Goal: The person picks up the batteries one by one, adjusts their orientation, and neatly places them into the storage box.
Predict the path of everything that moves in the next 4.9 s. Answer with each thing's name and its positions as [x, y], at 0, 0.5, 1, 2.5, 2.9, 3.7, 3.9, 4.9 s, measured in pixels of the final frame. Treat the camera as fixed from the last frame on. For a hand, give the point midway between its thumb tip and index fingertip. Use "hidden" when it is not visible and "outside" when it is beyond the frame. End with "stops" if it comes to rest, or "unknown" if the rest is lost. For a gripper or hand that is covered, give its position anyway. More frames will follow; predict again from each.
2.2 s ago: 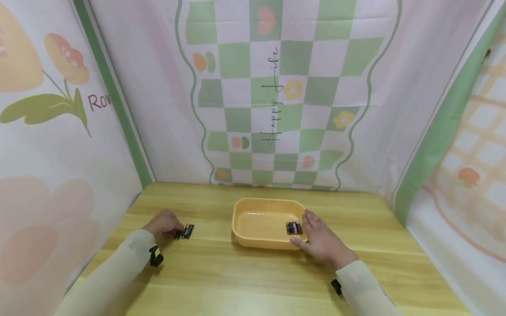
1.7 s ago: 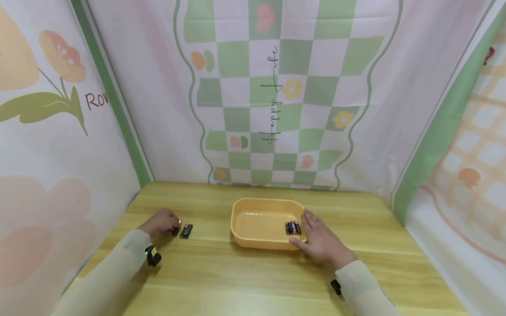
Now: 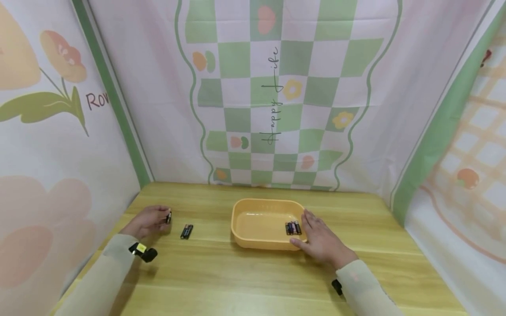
black AA battery: [168, 217] [172, 212] [179, 207] [228, 209] [239, 208] [248, 207] [252, 206] [266, 213]
left hand: [182, 211] [185, 206] [192, 202] [242, 202] [253, 201] [262, 199] [266, 199] [281, 207]

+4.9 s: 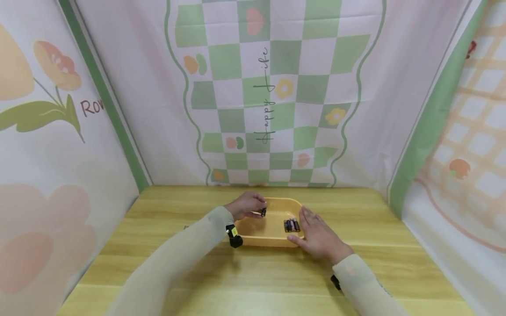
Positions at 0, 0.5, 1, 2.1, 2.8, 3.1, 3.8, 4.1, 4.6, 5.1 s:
black AA battery: [263, 212] [268, 213] [276, 217] [281, 223] stops
left hand: [278, 205] [282, 207] [289, 212] [293, 219] [293, 221] [292, 221] [291, 222] [291, 223] [285, 221] [280, 217]

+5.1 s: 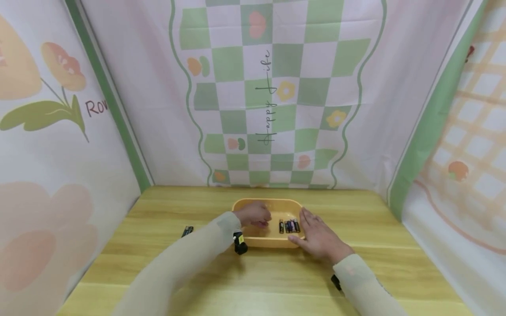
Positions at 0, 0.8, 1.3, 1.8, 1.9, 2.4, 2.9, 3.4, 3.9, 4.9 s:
left hand: [281, 218] [261, 211] [248, 209] [236, 205] [233, 205] [220, 204] [208, 209] [197, 218] [194, 224] [196, 231]

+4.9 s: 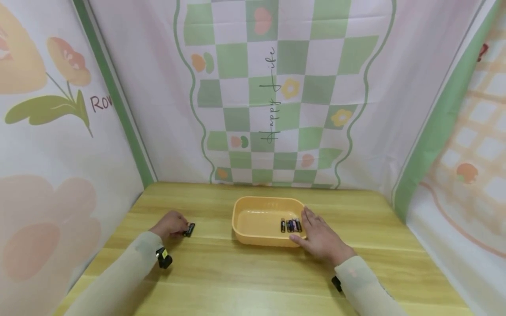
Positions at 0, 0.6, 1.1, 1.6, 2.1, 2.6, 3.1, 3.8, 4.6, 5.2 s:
black AA battery: [187, 229] [185, 229] [181, 224] [183, 221] [186, 218] [190, 214] [199, 210] [210, 201] [222, 194] [234, 191]
left hand: [197, 228] [196, 225] [194, 222] [195, 220] [197, 216] [200, 212] [211, 207] [221, 198] [233, 192] [245, 188]

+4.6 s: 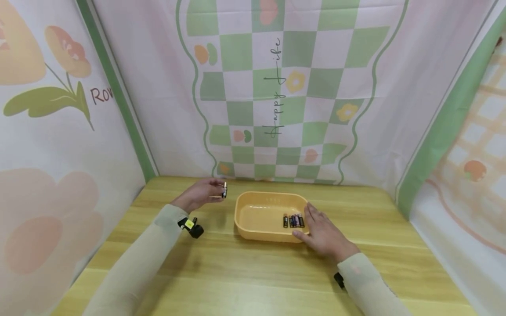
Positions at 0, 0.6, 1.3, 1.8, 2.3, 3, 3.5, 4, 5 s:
black AA battery: [225, 190] [237, 186] [253, 189] [258, 195] [265, 201] [272, 210] [276, 217] [279, 218] [283, 222]
left hand: [236, 188] [248, 184] [264, 187] [271, 194] [277, 200] [285, 208] [288, 215] [289, 217] [290, 219]

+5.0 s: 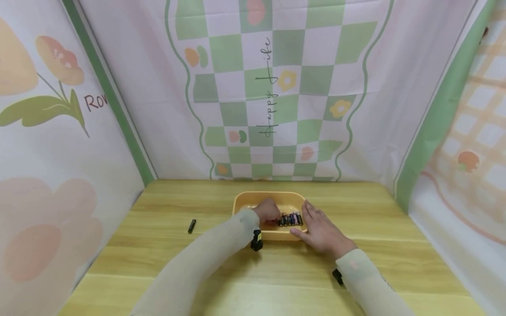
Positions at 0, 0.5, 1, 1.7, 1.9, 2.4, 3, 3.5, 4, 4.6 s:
left hand: [288, 217] [288, 218] [284, 216] [272, 207] [267, 204] [252, 204] [238, 206] [227, 206] [217, 209] [208, 212]

